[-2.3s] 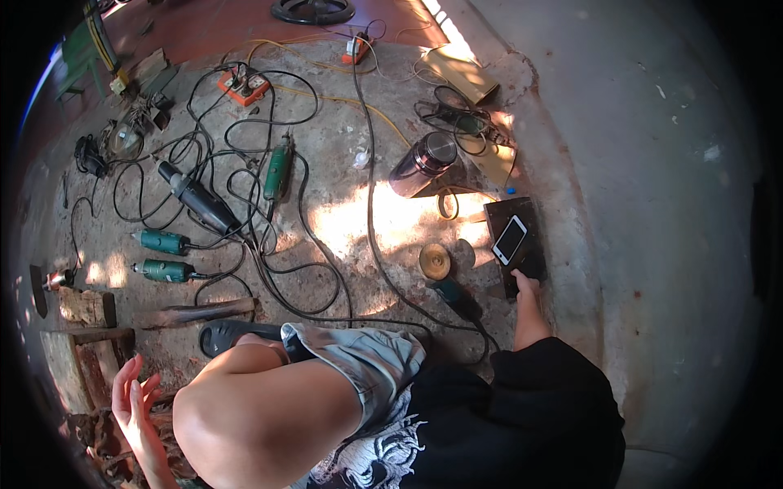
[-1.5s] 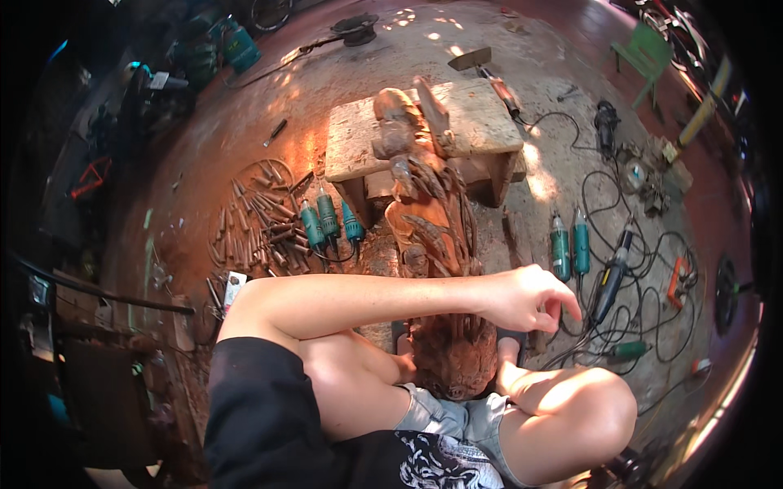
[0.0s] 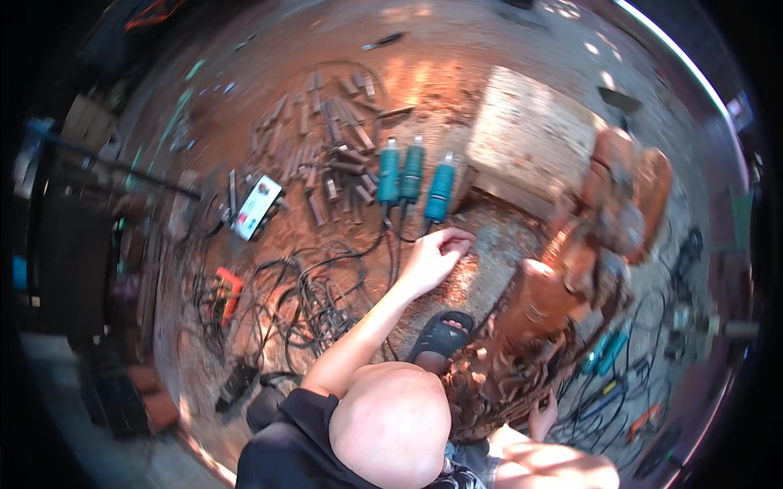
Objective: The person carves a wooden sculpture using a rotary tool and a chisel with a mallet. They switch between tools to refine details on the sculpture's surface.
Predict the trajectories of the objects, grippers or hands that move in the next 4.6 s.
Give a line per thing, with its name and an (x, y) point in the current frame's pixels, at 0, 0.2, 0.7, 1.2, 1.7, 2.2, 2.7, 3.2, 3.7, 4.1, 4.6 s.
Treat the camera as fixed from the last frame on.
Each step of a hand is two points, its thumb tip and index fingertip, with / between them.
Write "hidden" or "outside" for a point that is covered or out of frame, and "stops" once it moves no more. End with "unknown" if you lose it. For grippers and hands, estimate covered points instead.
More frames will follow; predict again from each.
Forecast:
teal rotary carving tool: (440, 191) (440, 191) (440, 191) (440, 191) (440, 191) (440, 191) (440, 191) (440, 191) (427, 192) (471, 292) (551, 466)
left hand: (464, 245)/(469, 240) (419, 232)/(424, 226) (394, 160)/(403, 147) (422, 226)/(419, 206) (398, 257)/(402, 223) (501, 353)/(523, 313) (531, 374)/(539, 328) (425, 180)/(422, 175) (435, 171)/(417, 167) (362, 234)/(473, 203) (574, 447)/(587, 456)
right hand: (536, 401)/(552, 391) (544, 384)/(559, 377) (589, 340)/(605, 339) (576, 413)/(585, 417) (571, 431)/(581, 441) (577, 406)/(590, 396) (578, 412)/(587, 402) (613, 433)/(623, 419) (604, 460)/(620, 445) (449, 402)/(534, 327) outside/(550, 458)

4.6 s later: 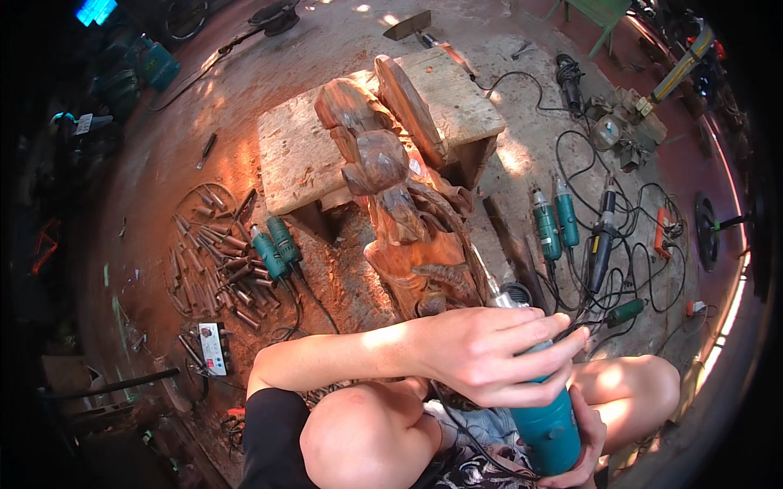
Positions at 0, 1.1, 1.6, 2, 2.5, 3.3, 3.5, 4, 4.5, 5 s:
teal rotary carving tool: (536, 389) (500, 357) (500, 362) (501, 362) (503, 354) (503, 356) (505, 357) (503, 361) (502, 356) (505, 354)
left hand: (540, 360)/(560, 360) (509, 327)/(517, 317) (506, 338)/(516, 324) (508, 341)/(518, 326) (510, 326)/(523, 320) (508, 328)/(525, 325) (507, 328)/(527, 328) (511, 330)/(528, 332) (509, 331)/(523, 318) (507, 326)/(534, 320)
right hand: (548, 468)/(527, 382) (540, 414)/(513, 356) (533, 422)/(496, 420) (545, 428)/(520, 413) (573, 426)/(546, 403) (583, 423)/(556, 396) (586, 422)/(558, 396) (589, 423)/(563, 397) (580, 419)/(552, 391) (580, 412)/(563, 386)

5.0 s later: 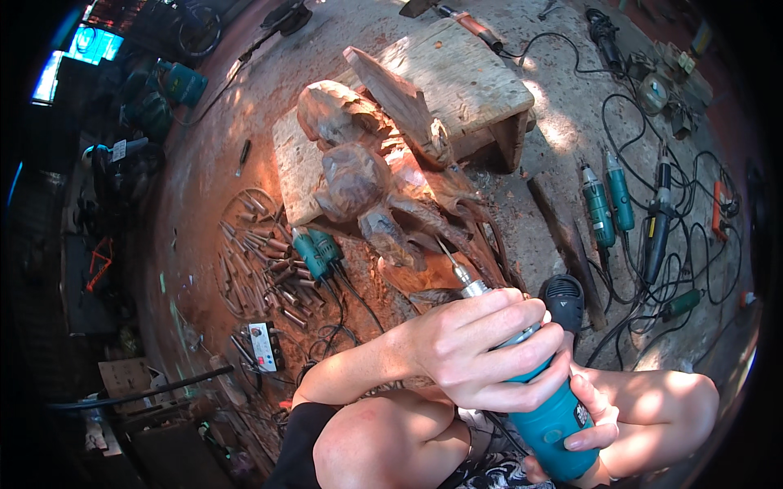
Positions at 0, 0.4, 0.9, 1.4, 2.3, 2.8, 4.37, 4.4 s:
teal rotary carving tool: (533, 383) (546, 395) (538, 397) (535, 395) (528, 386) (546, 381) (510, 395) (510, 395)
left hand: (536, 355)/(564, 357) (557, 376)/(568, 370) (555, 371)/(563, 374) (549, 368)/(561, 373) (545, 346)/(560, 358) (563, 345)/(576, 349) (532, 385)/(535, 373) (531, 384)/(533, 371)
right hand: (599, 458)/(582, 436) (591, 463)/(576, 415) (581, 463)/(575, 392) (569, 471)/(574, 386) (598, 444)/(562, 402) (610, 426)/(579, 372) (521, 479)/(506, 428) (513, 480)/(502, 427)

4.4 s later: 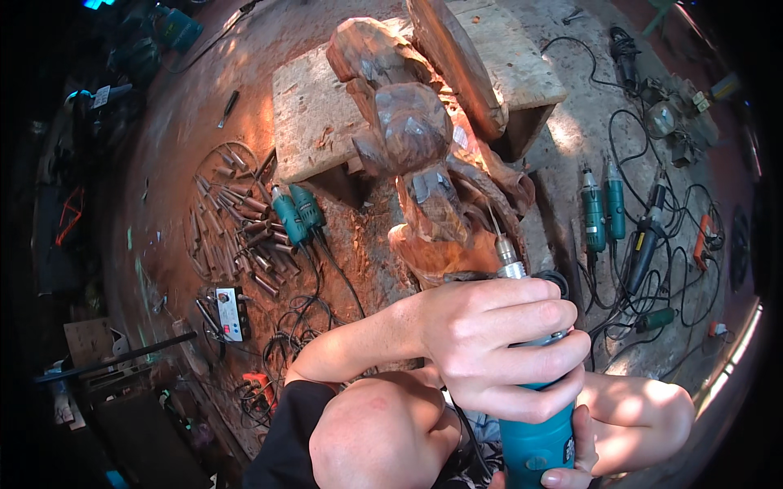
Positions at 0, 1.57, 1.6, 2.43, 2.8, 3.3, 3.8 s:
left hand: (557, 375)/(567, 363) (554, 366)/(559, 368) (556, 365)/(561, 367) (552, 370)/(558, 372) (542, 379)/(554, 368) (549, 373)/(557, 365) (549, 374)/(558, 363)
right hand: (532, 473)/(518, 419) (514, 484)/(519, 416) (514, 488)/(512, 421) (498, 455)/(569, 402) (529, 453)/(589, 367) (535, 478)/(521, 393) (518, 448)/(550, 398)

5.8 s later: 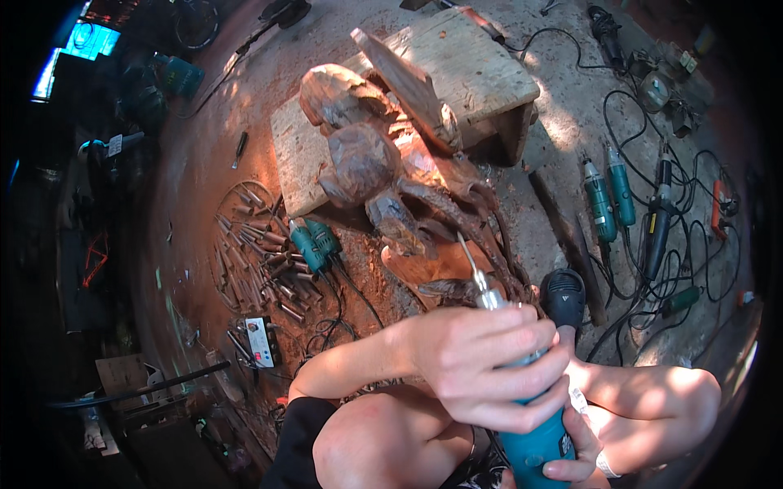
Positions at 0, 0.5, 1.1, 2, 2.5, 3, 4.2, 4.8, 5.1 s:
teal rotary carving tool: (526, 401) (603, 374) (588, 325) (590, 307) (593, 311) (601, 321) (598, 380) (492, 421) (472, 407)
left hand: (550, 371)/(557, 371) (599, 379)/(628, 353) (553, 302)/(600, 284) (560, 294)/(598, 265) (565, 296)/(598, 270) (582, 313)/(609, 287) (605, 379)/(620, 365) (511, 402)/(502, 413) (498, 384)/(491, 393)
right hand: (569, 459)/(577, 392) (670, 417)/(680, 349) (669, 352)/(657, 289) (646, 359)/(635, 285) (652, 367)/(643, 287) (648, 387)/(640, 298) (604, 449)/(582, 412) outside/(477, 470) outside/(454, 458)

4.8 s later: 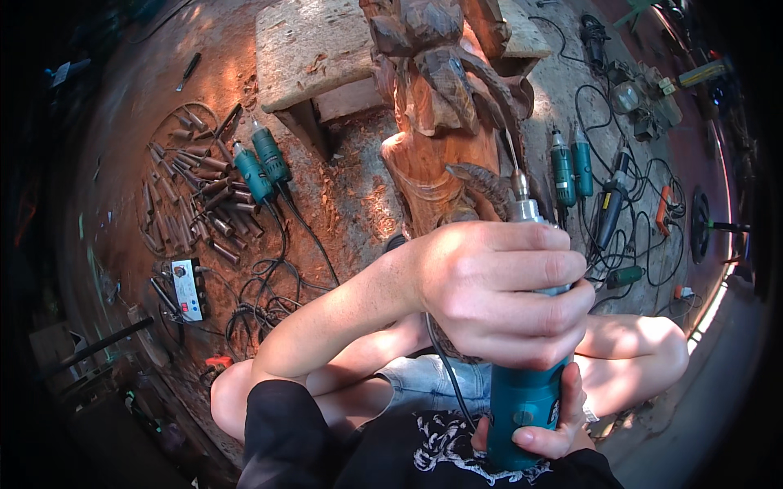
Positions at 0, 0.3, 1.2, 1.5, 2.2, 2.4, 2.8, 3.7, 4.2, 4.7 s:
teal rotary carving tool: (530, 345) (513, 328) (524, 312) (528, 305) (568, 287) (568, 285) (565, 278) (567, 280) (569, 287) (570, 287)
left hand: (563, 311)/(569, 317) (548, 292)/(566, 290) (546, 265)/(565, 262) (544, 256)/(564, 257) (573, 248)/(600, 238) (575, 248)/(605, 232) (554, 214)/(595, 223) (573, 242)/(602, 223) (586, 255)/(610, 233) (594, 245)/(617, 233)
right hand: (541, 445)/(499, 414) (520, 452)/(481, 402) (463, 429)/(523, 389) (482, 419)/(526, 385) (643, 312)/(635, 272) (635, 301)/(623, 264) (630, 294)/(616, 258) (623, 295)/(612, 257) (611, 296)/(605, 255) (608, 301)/(605, 256)

